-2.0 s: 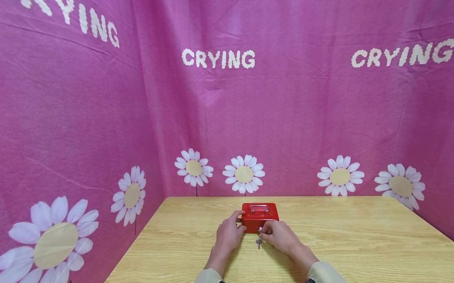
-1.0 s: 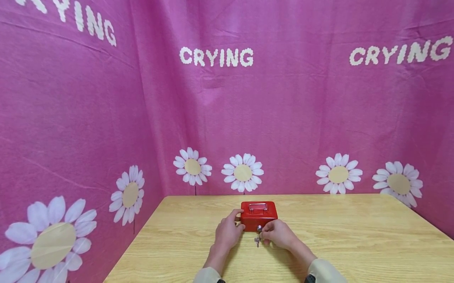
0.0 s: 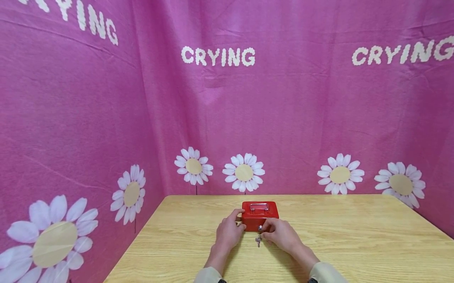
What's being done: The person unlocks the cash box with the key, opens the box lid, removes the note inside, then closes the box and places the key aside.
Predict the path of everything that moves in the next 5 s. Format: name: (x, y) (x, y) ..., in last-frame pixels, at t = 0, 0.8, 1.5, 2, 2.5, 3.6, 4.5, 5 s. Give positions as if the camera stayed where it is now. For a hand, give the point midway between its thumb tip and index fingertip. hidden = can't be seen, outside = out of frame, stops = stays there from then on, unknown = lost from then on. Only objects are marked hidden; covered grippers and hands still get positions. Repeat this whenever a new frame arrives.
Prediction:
right hand: (263, 230) (264, 230) (264, 230) (265, 231) (262, 230) (262, 231) (270, 222) (276, 212)

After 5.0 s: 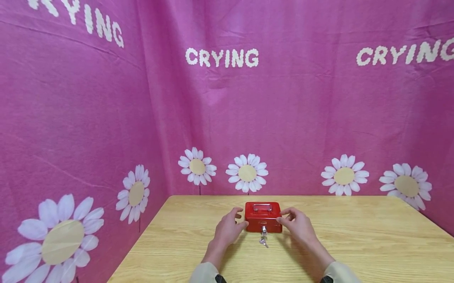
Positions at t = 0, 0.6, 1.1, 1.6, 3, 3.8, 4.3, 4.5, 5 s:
red metal cash box: (263, 217) (263, 217) (263, 217) (264, 217) (263, 216) (263, 212) (263, 209) stops
left hand: (247, 212) (248, 214) (250, 215) (250, 216) (248, 203) (250, 196) stops
right hand: (279, 213) (281, 215) (281, 216) (281, 216) (280, 204) (280, 197) (278, 194) stops

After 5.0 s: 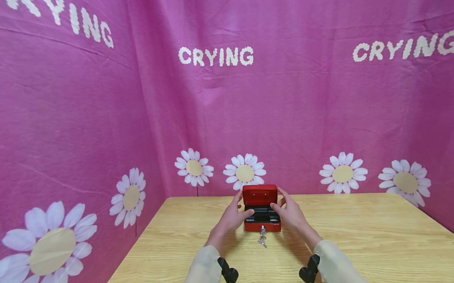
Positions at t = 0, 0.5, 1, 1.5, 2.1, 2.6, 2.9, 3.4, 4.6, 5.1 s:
left hand: (249, 196) (249, 205) (249, 212) (251, 213) (252, 213) (252, 215) stops
right hand: (276, 193) (277, 197) (276, 206) (273, 208) stops

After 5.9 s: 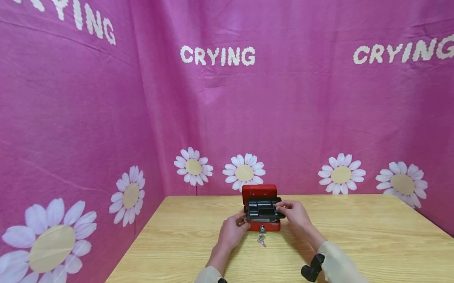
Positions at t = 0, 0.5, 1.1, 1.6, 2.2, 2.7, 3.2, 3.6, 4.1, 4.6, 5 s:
black plastic coin tray: (266, 208) (277, 207) (287, 206) (293, 208) (297, 209) stops
right hand: (278, 204) (288, 204) (298, 203) (304, 204) (308, 205) (308, 207) (308, 207) (308, 208) (309, 205) (298, 201) (292, 202)

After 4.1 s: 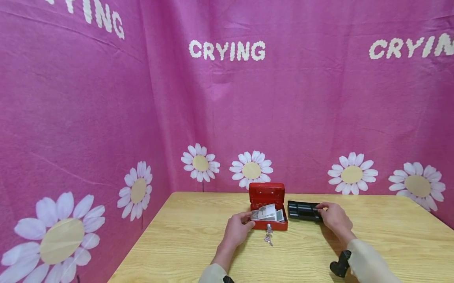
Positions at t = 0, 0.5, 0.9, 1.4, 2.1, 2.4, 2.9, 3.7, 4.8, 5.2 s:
right hand: (317, 205) (307, 201) (301, 202) (293, 203) (284, 205) (280, 207) (278, 209) stops

